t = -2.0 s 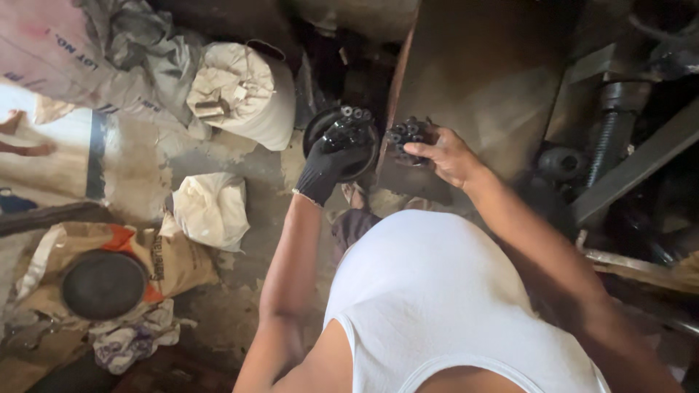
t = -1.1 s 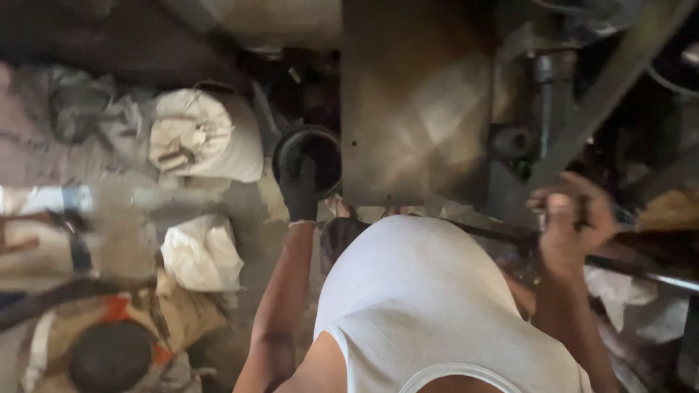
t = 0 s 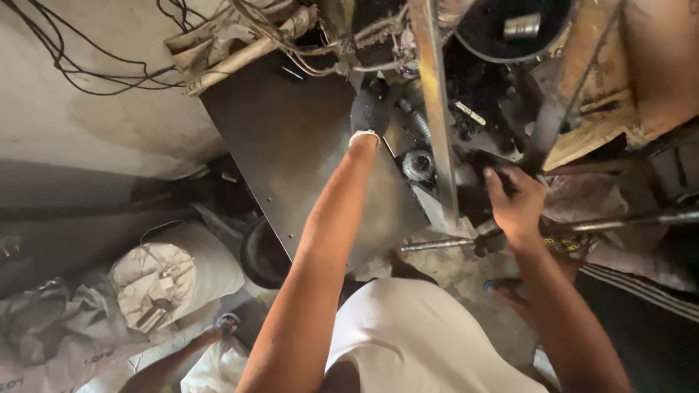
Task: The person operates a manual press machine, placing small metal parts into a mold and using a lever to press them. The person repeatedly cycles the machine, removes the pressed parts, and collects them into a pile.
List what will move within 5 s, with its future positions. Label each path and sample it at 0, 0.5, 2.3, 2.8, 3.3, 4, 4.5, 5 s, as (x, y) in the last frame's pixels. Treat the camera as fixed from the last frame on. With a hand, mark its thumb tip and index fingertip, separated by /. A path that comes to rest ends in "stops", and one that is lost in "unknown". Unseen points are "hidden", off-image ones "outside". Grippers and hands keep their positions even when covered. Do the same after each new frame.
long steel screw handle bar: (486, 240) (517, 252) (470, 231) (468, 235) (468, 236) (493, 243) stops
small black-knobbed switch lever: hidden hidden hidden (584, 100) (584, 100) (545, 64) stops
left hand: (396, 85)/(386, 84) (353, 188)/(348, 168) (407, 260)/(399, 261) (393, 295)/(378, 292) (449, 172)/(405, 159) (442, 161)/(423, 160) (435, 163)/(420, 164) (437, 162)/(423, 163)
right hand: (490, 169)/(496, 169) (611, 231)/(617, 211) (686, 152)/(658, 152) (640, 138)/(623, 137) (615, 144)/(606, 139) (551, 69)/(552, 52) (554, 66)/(549, 54) (553, 67)/(548, 56)

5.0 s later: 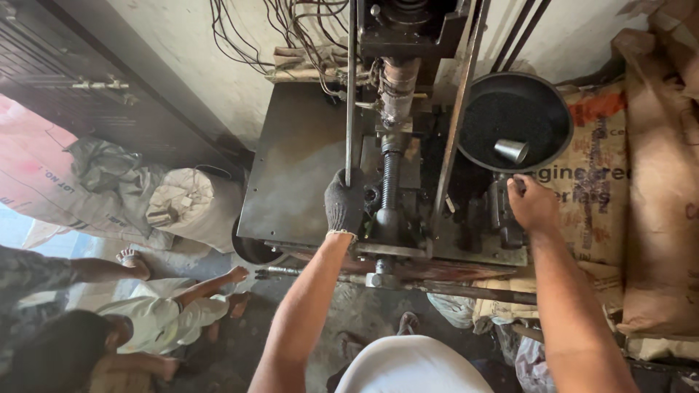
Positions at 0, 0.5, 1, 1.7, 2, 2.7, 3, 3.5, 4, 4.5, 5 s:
long steel screw handle bar: (381, 279) (381, 279) (381, 279) (381, 279) (381, 279) (381, 279) (381, 279) (381, 279) (381, 279) (391, 286) (407, 281)
small black-knobbed switch lever: (520, 186) (521, 186) (523, 185) (523, 186) (524, 187) (537, 187) (535, 213) (546, 236) (546, 225) (556, 235) (556, 235)
left hand: (357, 171)/(355, 173) (359, 170)/(358, 171) (358, 167)/(360, 171) (359, 170)/(360, 172) (361, 174)/(365, 174) (361, 169)/(362, 172) (370, 170)/(366, 166) (361, 169)/(359, 168) (320, 271)/(318, 253) (313, 264)/(322, 263) (320, 267)/(327, 261)
right hand: (510, 181)/(516, 175) (511, 180)/(517, 175) (515, 177)/(519, 174) (515, 179)/(520, 175) (517, 178)/(519, 180) (538, 179)/(536, 166) (521, 210)/(535, 207) (538, 233)/(549, 215) (548, 224)/(554, 199) (417, 128)/(424, 122) (574, 96)/(564, 92)

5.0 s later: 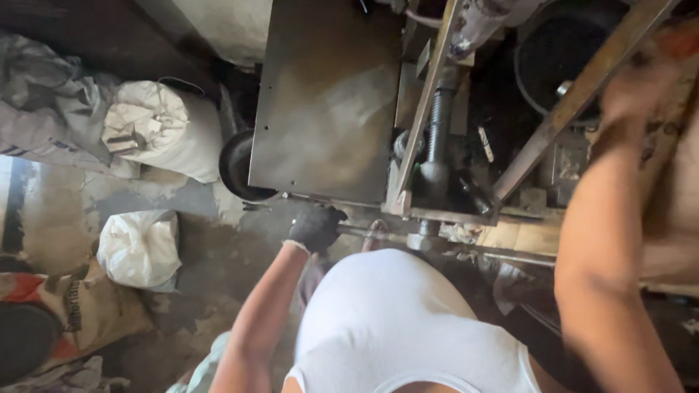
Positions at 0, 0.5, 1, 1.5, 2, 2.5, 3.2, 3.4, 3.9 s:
long steel screw handle bar: (426, 241) (435, 242) (430, 244) (429, 245) (429, 253) (435, 260) stops
metal mold block: (437, 57) (437, 57) (437, 57) (437, 57) (437, 57) (437, 57) (405, 64) (361, 85) (314, 142)
left hand: (336, 229)/(342, 221) (337, 228)/(325, 226) (365, 231)/(367, 218) (305, 181)/(314, 174) (310, 190)/(317, 181) (378, 125)/(378, 105) (397, 68)/(389, 46) (348, 98)/(341, 65) (321, 165)/(303, 114)
right hand: (678, 55)/(663, 46) (659, 254)/(630, 263) (525, 288)/(534, 283) (328, 227)/(338, 218) (602, 270)/(584, 262) (532, 119)/(534, 115) (477, 68)/(476, 68) (456, 130)/(461, 119) (427, 182)/(433, 179)

